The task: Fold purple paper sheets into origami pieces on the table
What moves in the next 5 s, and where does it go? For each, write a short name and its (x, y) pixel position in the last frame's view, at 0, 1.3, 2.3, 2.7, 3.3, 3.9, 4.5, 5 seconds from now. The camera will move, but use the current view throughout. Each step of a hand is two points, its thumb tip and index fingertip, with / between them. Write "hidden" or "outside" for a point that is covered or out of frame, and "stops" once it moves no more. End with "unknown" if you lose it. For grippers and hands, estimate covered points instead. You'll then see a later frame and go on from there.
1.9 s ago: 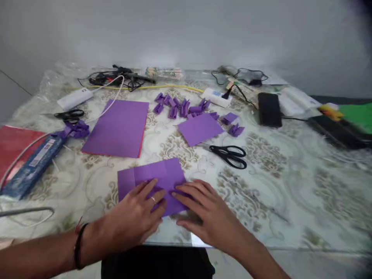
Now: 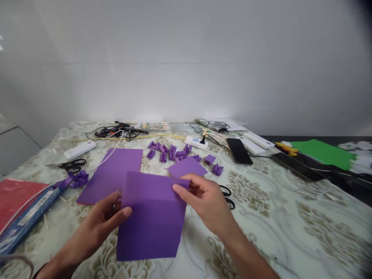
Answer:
creased purple paper sheet: (151, 215) (152, 218) (143, 239) (145, 247) (135, 234) (141, 232) (146, 226) (151, 203)
left hand: (133, 204)/(134, 207) (133, 206)/(129, 223) (143, 207)/(138, 218) (146, 215)/(139, 225) (138, 208)/(131, 221) (143, 204)/(145, 208) (128, 208)/(133, 211) (112, 188)/(117, 176)
right hand: (171, 184)/(173, 188) (170, 192)/(177, 207) (164, 202)/(165, 207) (157, 210)/(154, 216) (180, 205)/(179, 209) (156, 204)/(153, 211) (161, 203)/(160, 211) (170, 191)/(171, 199)

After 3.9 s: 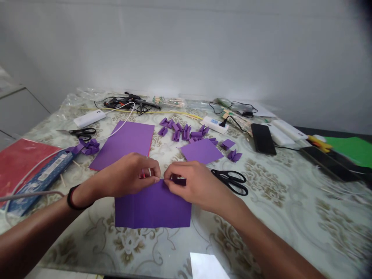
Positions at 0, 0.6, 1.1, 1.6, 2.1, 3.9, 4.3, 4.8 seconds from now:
creased purple paper sheet: (153, 204) (160, 200) (168, 179) (165, 166) (156, 204) (162, 197) (172, 209) (164, 225)
left hand: (156, 178)/(157, 182) (141, 180)/(145, 184) (126, 159)/(131, 147) (157, 152)/(158, 153) (149, 177)/(146, 175) (146, 181)/(144, 177) (151, 192)/(154, 183) (153, 186)/(156, 192)
right hand: (169, 180)/(166, 186) (176, 180)/(176, 187) (190, 170)/(190, 178) (181, 160)/(181, 165) (180, 174)/(185, 185) (177, 178)/(193, 194) (174, 177)/(186, 193) (160, 189)/(158, 194)

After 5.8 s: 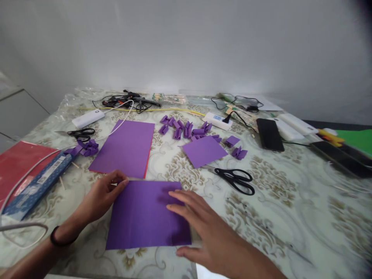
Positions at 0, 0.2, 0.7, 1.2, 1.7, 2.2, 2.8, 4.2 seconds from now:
creased purple paper sheet: (149, 214) (150, 219) (165, 230) (163, 213) (163, 208) (161, 215) (162, 224) (164, 214)
left hand: (130, 180)/(127, 185) (132, 185)/(130, 190) (117, 187)/(139, 182) (145, 172)/(144, 174) (147, 174)/(146, 155) (143, 169)/(143, 179) (140, 193)/(147, 194) (147, 197)/(159, 197)
right hand: (179, 246)/(167, 208) (170, 259)/(159, 221) (204, 207)/(196, 213) (189, 173)/(192, 172) (185, 175)/(190, 173) (188, 179)/(184, 178) (183, 203)/(179, 196) (186, 198)/(180, 194)

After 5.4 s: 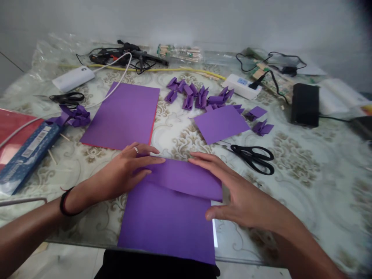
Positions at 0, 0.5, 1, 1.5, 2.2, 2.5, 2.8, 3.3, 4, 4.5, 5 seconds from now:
creased purple paper sheet: (170, 208) (172, 202) (174, 189) (174, 189) (173, 193) (173, 193) (173, 192) (173, 192) (174, 190) (172, 190) (174, 200)
left hand: (148, 166)/(165, 162) (157, 171)/(175, 151) (151, 165)/(170, 147) (158, 167)/(172, 149) (157, 196)/(173, 177) (155, 203)/(172, 177) (154, 204)/(172, 177) (157, 199)/(172, 178) (155, 198)/(173, 177) (157, 193)/(173, 176) (157, 169)/(180, 156)
right hand: (196, 214)/(187, 161) (201, 168)/(194, 156) (200, 166)/(194, 147) (189, 174)/(186, 154) (180, 171)/(169, 162) (180, 167)/(170, 161) (184, 165)/(180, 165) (179, 165)/(173, 162) (208, 165)/(195, 163) (219, 166)/(207, 165) (182, 160)/(179, 163)

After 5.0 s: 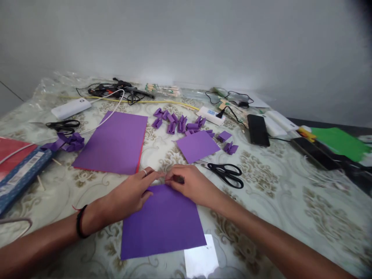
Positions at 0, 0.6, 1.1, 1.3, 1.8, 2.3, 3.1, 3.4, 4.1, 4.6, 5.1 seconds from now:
creased purple paper sheet: (162, 220) (159, 187) (146, 141) (164, 150) (164, 159) (200, 166) (163, 230) (160, 227) (153, 229) (152, 201) (150, 208)
left hand: (147, 190)/(166, 176) (155, 161)/(162, 167) (119, 123)/(126, 134) (146, 137)/(150, 148) (150, 152)/(156, 164) (99, 146)/(103, 152) outside/(167, 213) (133, 258)/(164, 221) (133, 190)/(137, 193) (137, 171)/(134, 168) (134, 168)/(138, 166)
right hand: (168, 180)/(166, 183) (173, 167)/(170, 170) (229, 124)/(230, 130) (178, 140)/(174, 144) (172, 150)/(170, 162) (245, 143)/(245, 152) (184, 274)/(166, 202) (181, 258)/(164, 204) (186, 203)/(181, 193) (177, 173)/(177, 168) (179, 171)/(174, 163)

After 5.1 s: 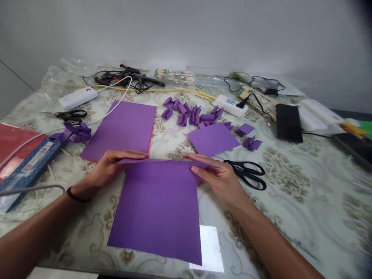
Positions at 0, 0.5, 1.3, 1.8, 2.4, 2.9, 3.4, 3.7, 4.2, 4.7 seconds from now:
creased purple paper sheet: (158, 205) (155, 208) (155, 211) (156, 213) (154, 218) (155, 212) (157, 207) (157, 206) (155, 204) (152, 205)
left hand: (141, 162)/(145, 159) (129, 151)/(139, 165) (150, 173)/(166, 166) (155, 177)/(174, 164) (153, 196)/(164, 174) (143, 186)/(166, 184) (154, 205)/(177, 199) (159, 219)/(177, 198) (155, 213)/(174, 199) (161, 189)/(175, 180)
right hand: (191, 167)/(185, 157) (200, 170)/(188, 174) (185, 183)/(185, 185) (184, 183)/(179, 177) (181, 200)/(174, 203) (179, 205)/(169, 191) (179, 202)/(177, 188) (180, 202)/(178, 190) (187, 208)/(183, 187) (187, 203)/(184, 184)

